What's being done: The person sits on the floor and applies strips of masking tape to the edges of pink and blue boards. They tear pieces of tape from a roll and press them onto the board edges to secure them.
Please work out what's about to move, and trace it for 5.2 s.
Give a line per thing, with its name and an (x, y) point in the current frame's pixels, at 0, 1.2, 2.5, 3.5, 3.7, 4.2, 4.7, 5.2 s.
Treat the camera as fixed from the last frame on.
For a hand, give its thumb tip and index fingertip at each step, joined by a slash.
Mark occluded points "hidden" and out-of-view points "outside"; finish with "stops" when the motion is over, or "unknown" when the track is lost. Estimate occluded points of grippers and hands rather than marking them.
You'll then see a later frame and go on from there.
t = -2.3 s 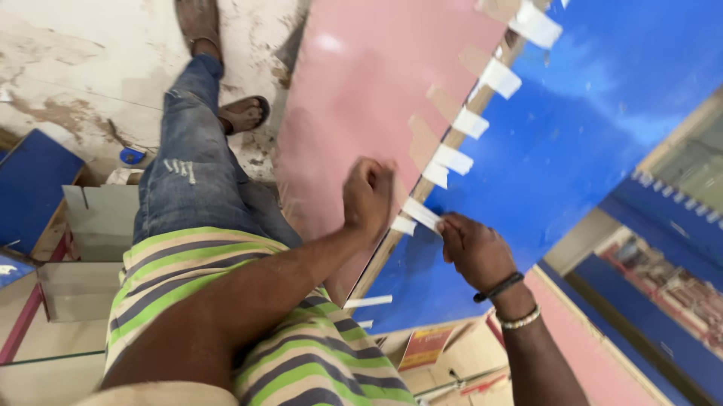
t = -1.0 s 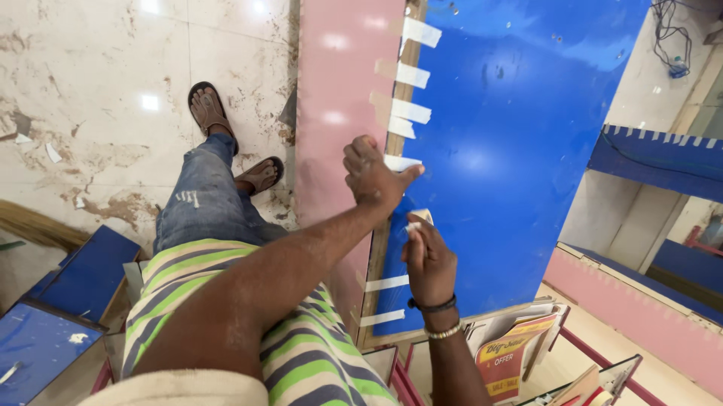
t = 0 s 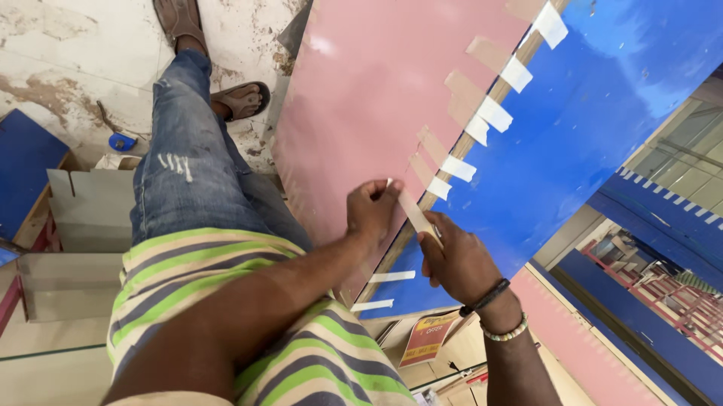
masking tape roll: (435, 236) hidden (487, 253) (480, 245) stops
torn piece of masking tape: (477, 130) (477, 130) (477, 130) (479, 127) (458, 108) (433, 126) (286, 140) hidden
left hand: (401, 183)/(397, 186) (427, 207)/(392, 199) (440, 178)/(381, 143) (453, 116)/(456, 96) (438, 90)/(437, 86) (399, 93)/(398, 90) (281, 134)/(274, 134) (311, 136)/(294, 134)
right hand: (423, 237)/(424, 218) (435, 218)/(436, 224) (455, 238)/(473, 228) (449, 231)/(465, 221) stops

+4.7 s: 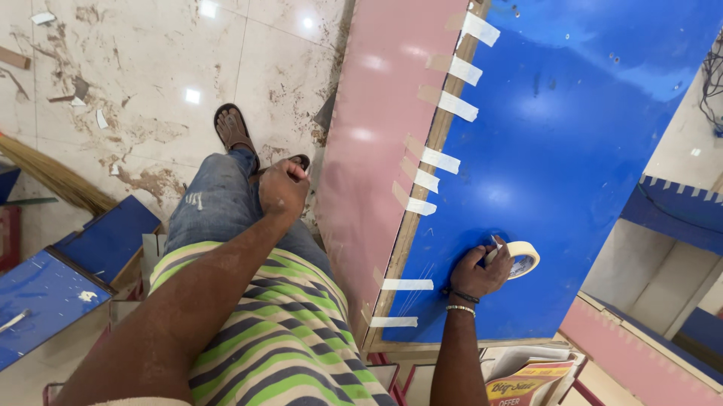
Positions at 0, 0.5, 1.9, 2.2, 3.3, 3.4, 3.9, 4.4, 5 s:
masking tape roll: (516, 259) (517, 261) (519, 264) (520, 264) (520, 264) (519, 264) (519, 264) (510, 260) (498, 255)
left hand: (306, 174)/(301, 175) (332, 175)/(319, 177) (386, 259)/(363, 216) (380, 283)/(376, 194) (381, 255)/(429, 228) (380, 255)/(429, 228) (381, 260)/(435, 227) (426, 226)/(468, 161) (444, 206)/(481, 145)
right hand: (482, 250)/(495, 236) (481, 251)/(495, 237) (480, 256)/(495, 242) (480, 256)/(493, 243) (481, 254)/(493, 242) (481, 255)/(493, 242) (480, 255)/(493, 243) (473, 247)/(485, 236) (464, 242)/(478, 231)

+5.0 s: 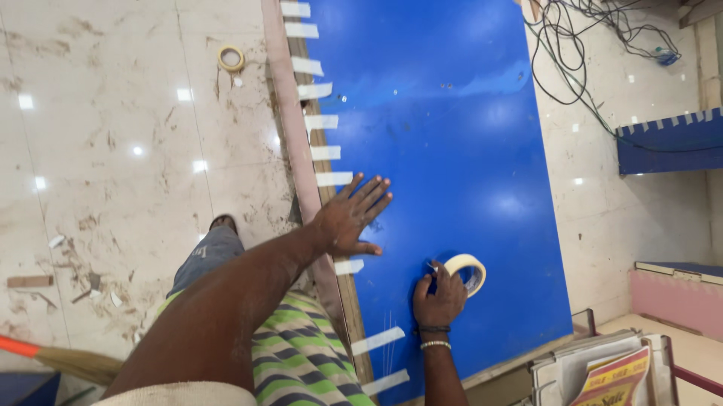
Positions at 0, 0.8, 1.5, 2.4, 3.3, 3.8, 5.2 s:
masking tape roll: (463, 275) (471, 162) (464, 62) (299, 4) outside hidden (325, 124)
left hand: (382, 255)/(389, 192) (326, 27)/outside outside outside outside outside outside
right hand: (429, 276)/(435, 261) (441, 162)/(464, 152) (427, 63)/(442, 55) (301, 43)/outside outside outside (319, 134)/(314, 138)

